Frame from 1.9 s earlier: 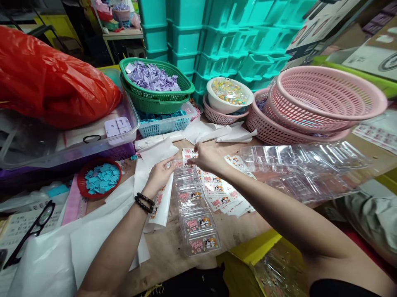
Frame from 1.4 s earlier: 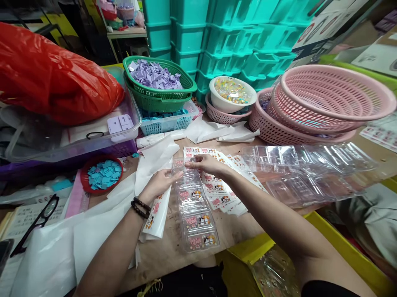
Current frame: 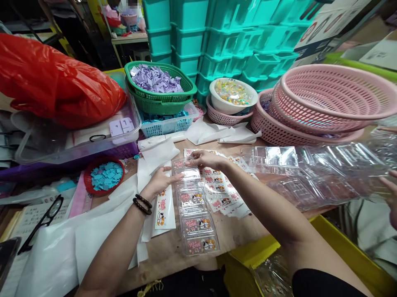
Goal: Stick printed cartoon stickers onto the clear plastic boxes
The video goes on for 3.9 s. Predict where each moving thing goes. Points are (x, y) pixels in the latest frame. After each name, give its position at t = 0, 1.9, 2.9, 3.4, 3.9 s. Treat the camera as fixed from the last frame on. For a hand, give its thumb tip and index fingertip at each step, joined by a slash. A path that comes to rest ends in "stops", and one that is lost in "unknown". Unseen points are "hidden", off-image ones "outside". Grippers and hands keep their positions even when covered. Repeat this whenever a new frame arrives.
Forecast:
nearly empty white sticker backing sheet: (163, 208) (85, 259) (142, 225) (147, 216) (152, 210)
cartoon sticker: hidden (201, 173) (183, 170) (182, 172) (181, 173)
cartoon sticker: (162, 212) (69, 272) (136, 226) (143, 215) (147, 209)
left hand: (184, 175)/(172, 168) (117, 187)/(123, 202) (170, 175)/(168, 172) (176, 172)/(169, 176) (179, 172)/(170, 176)
right hand: (183, 165)/(191, 163) (205, 182)/(209, 179) (187, 170)/(194, 175) (183, 170)/(191, 175) (183, 171)/(190, 178)

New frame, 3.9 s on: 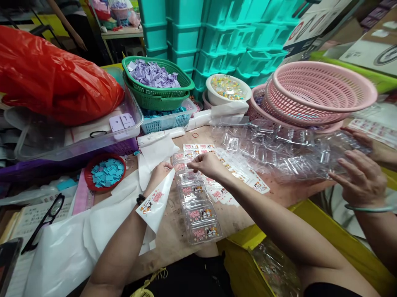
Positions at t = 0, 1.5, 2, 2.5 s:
nearly empty white sticker backing sheet: (156, 203) hidden (141, 210) (178, 225)
clear plastic box: (189, 176) (165, 194) (147, 200) hidden
cartoon sticker: (151, 202) hidden (129, 242) (180, 245)
right hand: (184, 164)/(192, 171) (173, 202)/(160, 189) (132, 249)/(145, 211) (181, 232)/(177, 232)

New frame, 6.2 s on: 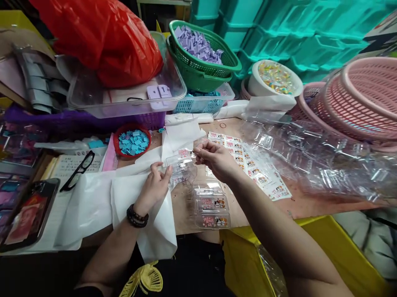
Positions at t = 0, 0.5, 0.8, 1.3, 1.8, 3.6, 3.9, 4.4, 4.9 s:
clear plastic box: hidden hidden hidden hidden hidden (273, 215) (190, 203) (182, 204) (182, 201)
cartoon sticker: (187, 153) (178, 161) (178, 162) (179, 163) (178, 165) (179, 161) stops
left hand: (171, 166)/(163, 162) (174, 170)/(169, 158) (174, 170)/(169, 158) (174, 170)/(168, 158) (173, 166)/(170, 161) (163, 204)/(118, 172) (193, 222)/(179, 183) (187, 223)/(178, 198) (186, 201)/(180, 189)
right hand: (192, 149)/(199, 152) (182, 154)/(189, 158) (183, 155)/(189, 160) (183, 155)/(188, 160) (183, 160)/(190, 161) (266, 216)/(305, 217) (197, 245)/(206, 241) (239, 170)/(250, 170) (256, 166)/(257, 172)

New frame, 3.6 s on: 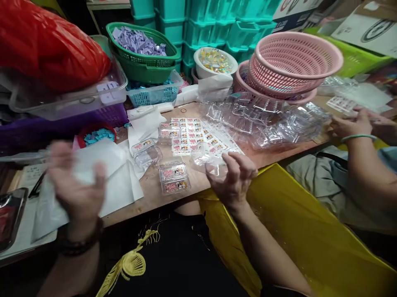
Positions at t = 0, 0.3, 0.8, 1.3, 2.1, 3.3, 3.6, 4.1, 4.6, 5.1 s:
full cartoon sticker sheet: (188, 136) (188, 136) (187, 137) (194, 138) (184, 177) (162, 216) (152, 217) (142, 219) (138, 222) (95, 184)
clear plastic box: (208, 162) (138, 164) (147, 177) (148, 175) hidden hidden hidden hidden hidden hidden
left hand: (115, 169)/(70, 150) (137, 174)/(134, 156) (151, 189)/(148, 175) (149, 173)/(147, 167) (177, 162)/(183, 153) (171, 202)/(172, 201) (163, 204)/(163, 202) (156, 199)/(155, 200) (146, 206)/(140, 221) (68, 154)/(68, 163)
right hand: (210, 167)/(221, 154) (155, 199)/(150, 186) (199, 144)/(210, 143) (211, 137)/(212, 142) unknown

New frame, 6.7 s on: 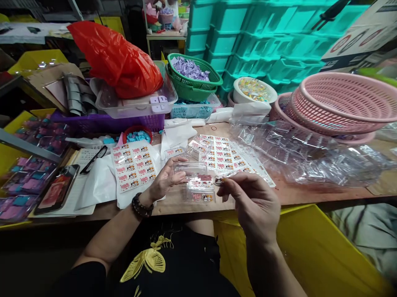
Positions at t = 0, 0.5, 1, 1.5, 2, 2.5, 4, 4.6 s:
clear plastic box: (189, 174) (186, 170) (185, 170) (184, 170) (186, 167) (184, 161) (205, 175) (204, 167)
cartoon sticker: (208, 179) (186, 173) (185, 173) (184, 173) (189, 171) hidden hidden hidden
left hand: (184, 173)/(185, 161) (173, 159)/(183, 161) (172, 160)/(182, 161) (182, 169)/(182, 161) (184, 168)/(183, 160) (181, 164)/(191, 158) (216, 165)/(207, 156) (205, 178)/(198, 162)
right hand: (226, 179)/(230, 181) (198, 167)/(203, 172) (195, 167)/(201, 171) (195, 167)/(200, 171) (200, 169)/(218, 155) (188, 191)/(185, 172) (195, 195)/(212, 172) (229, 176)/(212, 178)

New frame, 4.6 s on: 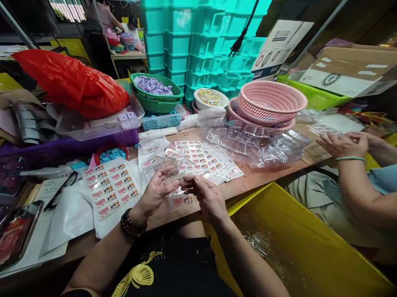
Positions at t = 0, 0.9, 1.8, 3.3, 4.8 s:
full cartoon sticker sheet: (112, 188) (112, 188) (112, 188) (121, 189) (113, 188)
clear plastic box: (182, 201) (193, 177) (194, 176) (194, 176) hidden
clear plastic box: hidden (166, 200) (170, 196) (162, 184) (162, 184)
left hand: (177, 181)/(171, 168) (161, 196)/(159, 192) (162, 193)/(159, 187) (113, 173)/(102, 171) (120, 194)/(119, 191)
right hand: (195, 175)/(184, 180) (206, 180)/(200, 167) (191, 184)/(192, 185) (146, 198)/(148, 199) (120, 191)/(128, 186)

